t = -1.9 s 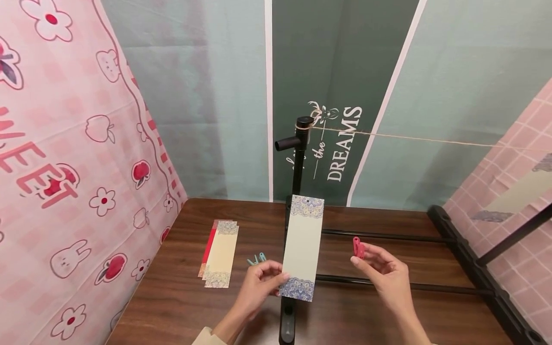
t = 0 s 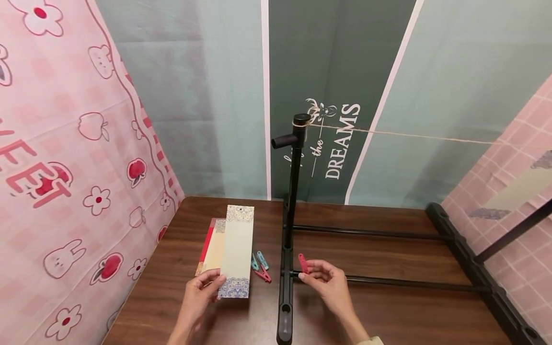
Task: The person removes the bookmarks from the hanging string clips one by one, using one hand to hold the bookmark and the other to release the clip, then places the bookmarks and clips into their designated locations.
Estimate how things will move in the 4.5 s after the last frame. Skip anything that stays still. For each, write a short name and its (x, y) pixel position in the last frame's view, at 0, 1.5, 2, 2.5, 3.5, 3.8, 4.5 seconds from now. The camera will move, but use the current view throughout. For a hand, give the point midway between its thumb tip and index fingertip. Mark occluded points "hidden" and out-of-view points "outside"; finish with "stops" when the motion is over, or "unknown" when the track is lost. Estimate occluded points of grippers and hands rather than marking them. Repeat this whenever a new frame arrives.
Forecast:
pale bookmark with blue patterned ends: (237, 251) (212, 253) (213, 256) (213, 258) stops
red clothespin: (304, 264) (270, 271) (268, 272) (266, 274) (262, 280) stops
left hand: (227, 279) (204, 272) (203, 275) (202, 277) stops
right hand: (309, 273) (276, 277) (275, 278) (272, 279) stops

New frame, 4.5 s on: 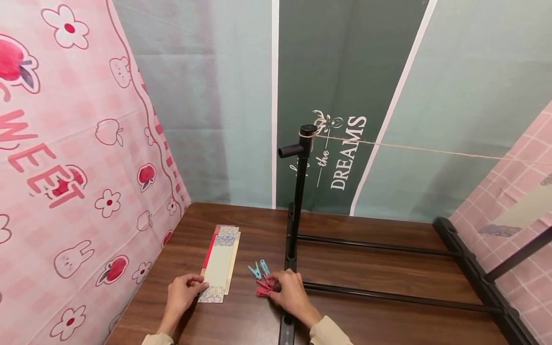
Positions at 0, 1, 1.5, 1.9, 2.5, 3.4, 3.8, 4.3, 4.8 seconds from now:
left hand: (208, 286) (217, 273) (231, 273) (243, 274) (257, 274) (290, 275) (301, 272) (317, 264) (333, 260)
right hand: (272, 289) (280, 281) (299, 276) (316, 271) (338, 266) (383, 263) (398, 258) (416, 245) (438, 238)

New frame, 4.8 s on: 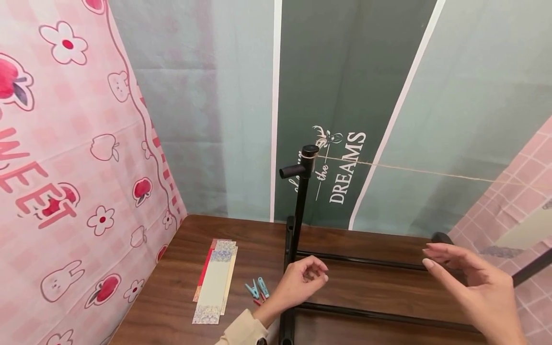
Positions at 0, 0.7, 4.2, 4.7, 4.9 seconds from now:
left hand: (334, 279) (362, 279) (478, 269) (487, 266) (489, 262)
right hand: (442, 259) (487, 254) unknown

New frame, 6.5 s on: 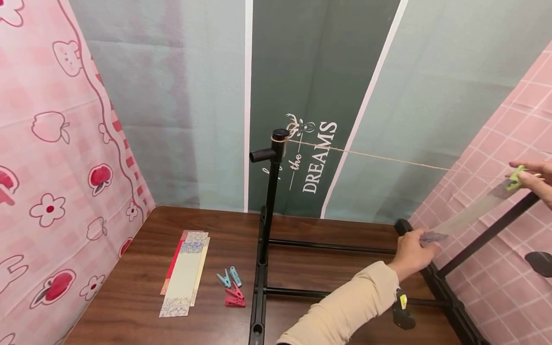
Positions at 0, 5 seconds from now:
pale bookmark with blue patterned ends: (468, 215) (385, 213)
green clothespin: (517, 177) (491, 195)
left hand: (445, 240) (359, 241)
right hand: (528, 165) (504, 185)

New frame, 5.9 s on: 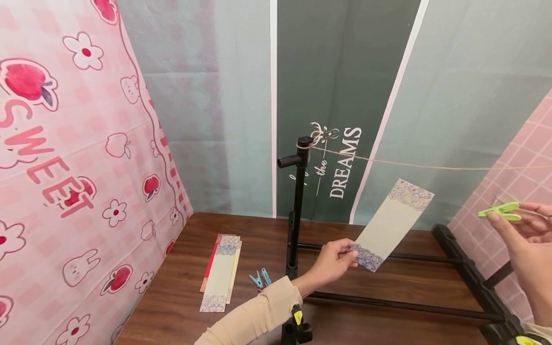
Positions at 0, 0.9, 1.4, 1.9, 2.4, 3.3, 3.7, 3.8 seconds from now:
pale bookmark with blue patterned ends: (392, 224) (362, 225) (340, 226) (314, 229) (290, 238) (248, 245) (237, 243) (236, 243)
green clothespin: (500, 212) (447, 226) (421, 234) (401, 237) (371, 249) (333, 258) (320, 265) (318, 265)
left hand: (367, 254) (340, 258) (321, 261) (301, 267) (281, 278) (243, 285) (231, 281) (229, 280)
right hand: (518, 210) (461, 225) (434, 235) (412, 237) (380, 249) (339, 261) (325, 268) (324, 268)

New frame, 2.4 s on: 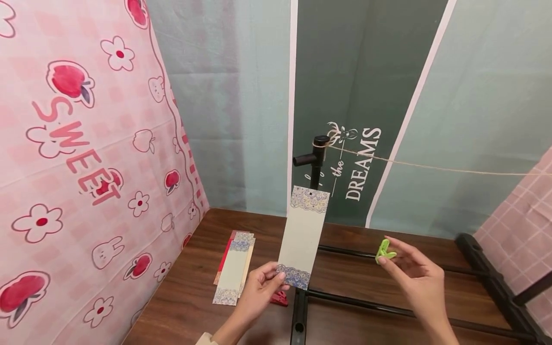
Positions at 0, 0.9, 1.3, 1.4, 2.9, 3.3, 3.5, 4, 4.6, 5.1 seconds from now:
pale bookmark with blue patterned ends: (302, 237) (261, 241) (250, 239) (249, 239) (234, 253) (235, 262) (234, 265) (234, 270) stops
green clothespin: (385, 252) (345, 259) (331, 265) (330, 265) (298, 276) (292, 279) (287, 279) (281, 280) (276, 287) (276, 288)
left hand: (291, 275) (254, 280) (243, 275) (241, 274) (223, 282) (223, 288) (223, 291) (222, 295) stops
right hand: (394, 252) (351, 263) (337, 269) (335, 269) (301, 280) (295, 284) (292, 285) (287, 286) (282, 293) (281, 293)

